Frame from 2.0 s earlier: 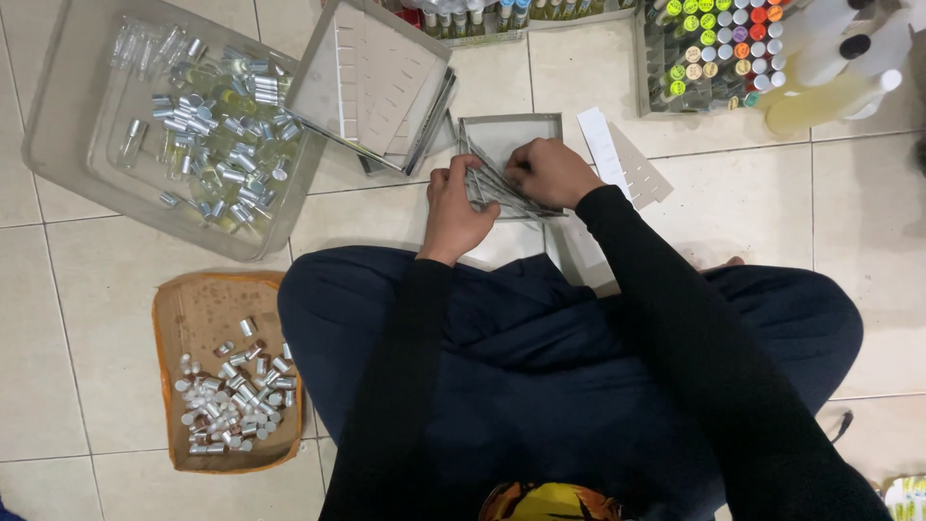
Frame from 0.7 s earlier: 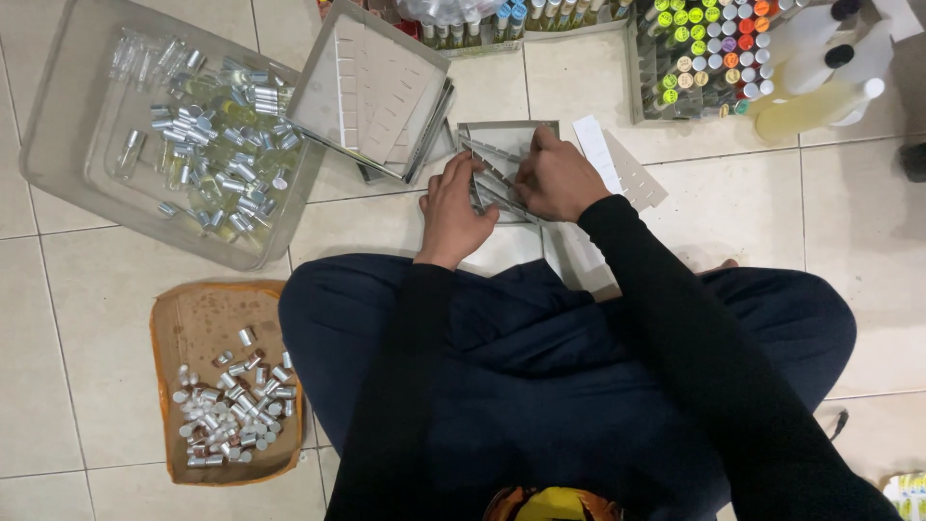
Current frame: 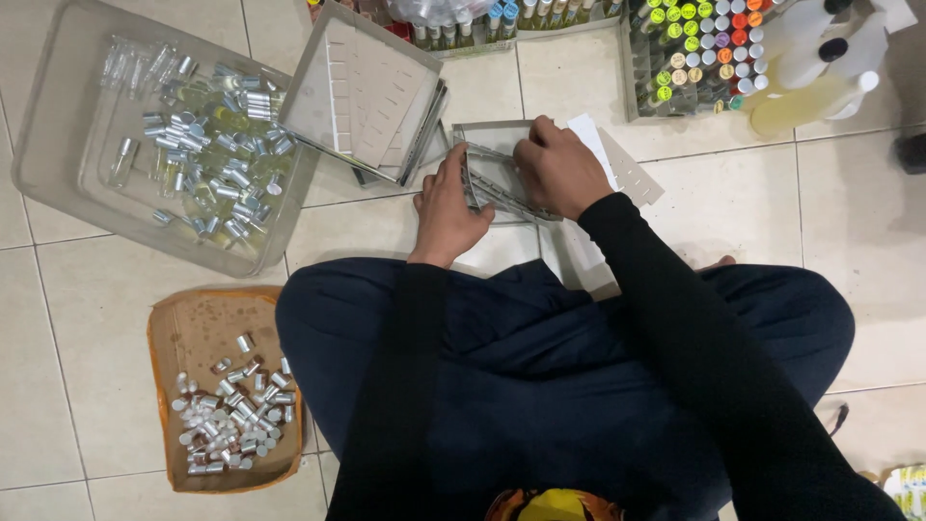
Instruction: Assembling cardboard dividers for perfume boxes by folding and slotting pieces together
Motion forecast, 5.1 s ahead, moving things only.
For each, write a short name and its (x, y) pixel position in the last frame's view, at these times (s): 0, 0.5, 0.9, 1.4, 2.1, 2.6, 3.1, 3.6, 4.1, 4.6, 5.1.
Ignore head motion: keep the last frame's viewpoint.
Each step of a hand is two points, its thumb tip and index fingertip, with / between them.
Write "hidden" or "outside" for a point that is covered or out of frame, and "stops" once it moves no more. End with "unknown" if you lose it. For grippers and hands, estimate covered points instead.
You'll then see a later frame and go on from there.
right hand: (525, 168)/(524, 162) (508, 191)/(518, 186) (516, 164)/(525, 169) (514, 203)/(523, 204) (527, 183)/(528, 179) (533, 209)/(551, 219) (531, 209)/(532, 202) (533, 198)/(531, 190) (527, 209)/(531, 208) (533, 197)/(533, 185) (533, 181)/(532, 172)

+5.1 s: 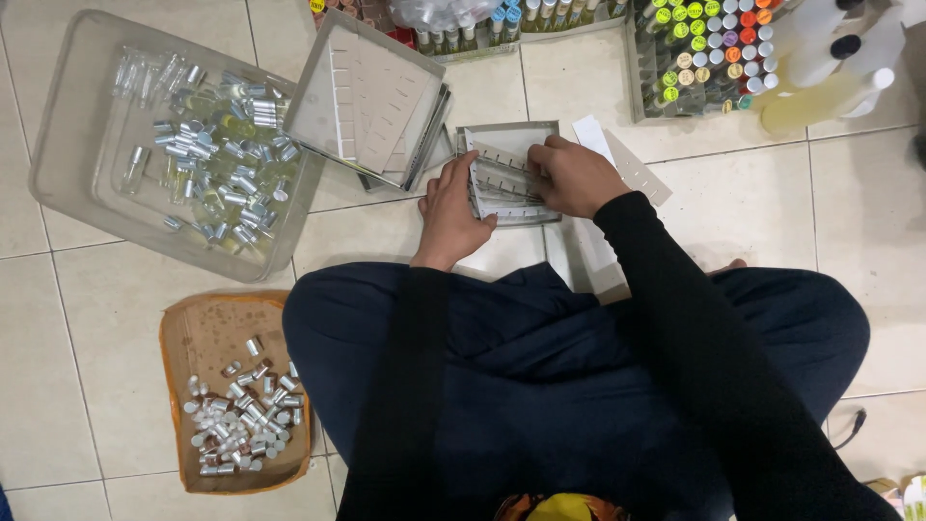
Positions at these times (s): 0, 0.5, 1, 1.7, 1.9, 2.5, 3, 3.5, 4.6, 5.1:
interlocked cardboard divider strips: (509, 185) (510, 182) (511, 180) (512, 176) (512, 174) (512, 173) stops
left hand: (494, 221)/(475, 153) (494, 219)/(473, 152) (495, 220)/(474, 153) (497, 216)/(478, 154) (499, 216)/(477, 149) (499, 214)/(476, 146) (500, 214)/(483, 146) (499, 214)/(485, 146) (501, 212)/(485, 144) (491, 195)/(483, 146)
right hand: (538, 184)/(537, 175) (532, 174)/(536, 164) (533, 151)/(528, 148) (535, 143)/(526, 131) (535, 133)/(528, 121) (547, 160)/(554, 158) (545, 130)/(549, 131) (530, 177)/(530, 174) (520, 149)/(526, 143) (524, 154)/(530, 147)

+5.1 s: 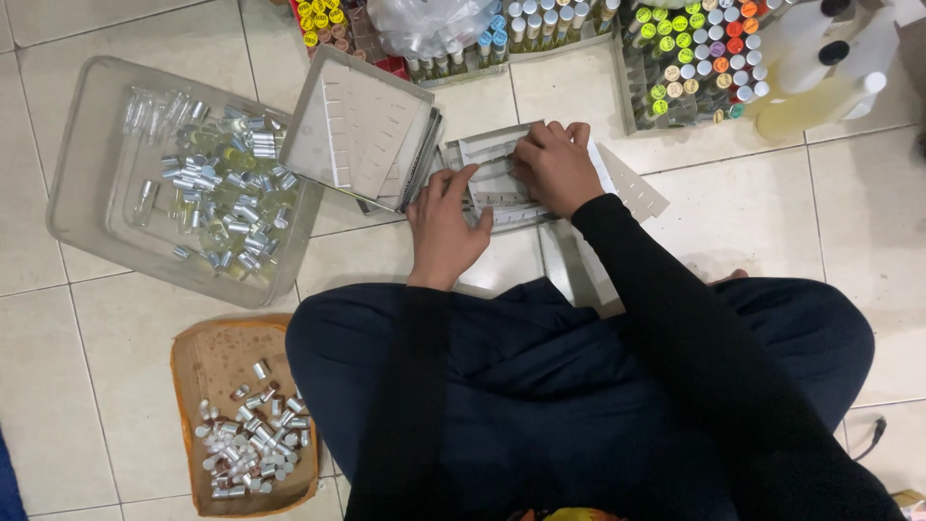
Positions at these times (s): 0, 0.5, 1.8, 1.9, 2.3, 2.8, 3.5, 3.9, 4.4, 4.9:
left hand: (486, 214)/(475, 166) (484, 174)/(483, 175) (480, 175)/(482, 168) (473, 187)/(477, 180) (475, 210)/(471, 186) (470, 210)/(470, 187) stops
right hand: (519, 171)/(524, 164) (521, 176)/(526, 161) (533, 176)/(532, 173) (528, 197)/(531, 191) (529, 218)/(529, 213) (526, 215)/(527, 204) (521, 220)/(523, 199) (524, 208)/(517, 195) (521, 205)/(526, 204) (531, 211)/(529, 209)

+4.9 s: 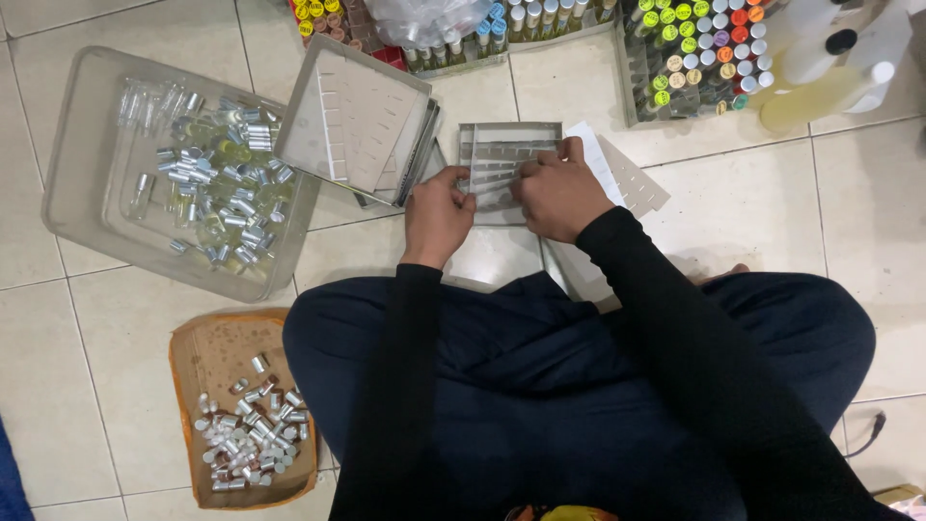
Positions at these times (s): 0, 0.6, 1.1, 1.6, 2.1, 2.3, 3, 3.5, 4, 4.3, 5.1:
left hand: (469, 198)/(469, 177) (469, 196)/(469, 176) (469, 194)/(469, 177) (465, 191)/(468, 175) (465, 191)/(468, 176) (467, 191)/(469, 176) (469, 195)/(466, 178) (464, 200)/(461, 184) (461, 218)/(460, 207) stops
right hand: (531, 205)/(530, 203) (517, 204)/(520, 200) (509, 200)/(511, 199) (505, 200)/(510, 197) (503, 201)/(504, 193) (502, 203)/(503, 195) (505, 208)/(512, 204) (539, 154)/(539, 150) (545, 182)/(541, 177) (543, 213)/(540, 205) (551, 180)/(549, 176)

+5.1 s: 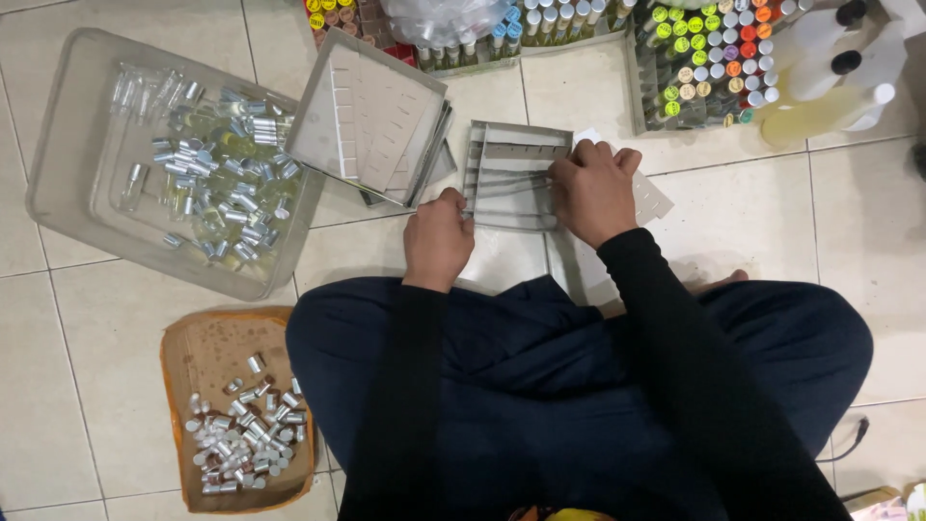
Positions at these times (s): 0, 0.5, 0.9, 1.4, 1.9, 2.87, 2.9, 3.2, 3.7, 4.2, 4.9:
single slotted cardboard strip: (589, 137) (589, 137) (589, 137) (589, 137) (589, 137) (589, 137) (589, 137) hidden hidden hidden (606, 175)
left hand: (467, 223)/(462, 211) (464, 222)/(460, 207) (469, 213)/(463, 200) (475, 200)/(478, 190) (477, 198)/(477, 185) (478, 197)/(477, 185) (479, 197)/(477, 185) (480, 197)/(475, 184) (481, 197)/(475, 185) (482, 190)/(479, 167) (483, 198)/(488, 184)
right hand: (559, 186)/(557, 182) (554, 209)/(558, 205) (564, 181)/(562, 176) (561, 178)/(560, 177) (549, 181)/(553, 182) (545, 191)/(552, 188) (545, 191)/(553, 188) (549, 186)/(555, 176) (564, 164)/(563, 159) (574, 163)/(570, 157) (609, 186)/(626, 171)

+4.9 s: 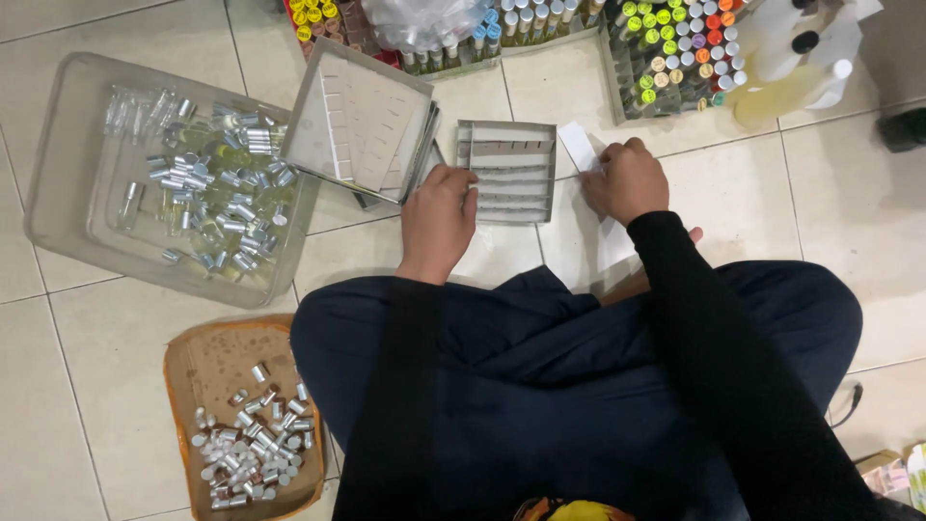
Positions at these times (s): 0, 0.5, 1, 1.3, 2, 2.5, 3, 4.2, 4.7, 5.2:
single slotted cardboard strip: (586, 159) (583, 159) (591, 165) (591, 165) (579, 152) (577, 146) (561, 147) (550, 149) stops
left hand: (472, 194)/(476, 181) (451, 226)/(442, 213) (489, 249)/(476, 247) (481, 227)/(479, 230) (498, 152)/(502, 135) (503, 158)/(508, 149) (540, 202)/(538, 200) (539, 198)/(537, 204) stops
right hand: (592, 178)/(607, 163) (588, 185)/(604, 170) (605, 192)/(617, 178) (610, 191)/(616, 179) (599, 169)/(595, 161) (599, 161)/(598, 150) (578, 165)/(579, 158) (567, 169)/(565, 162) stops

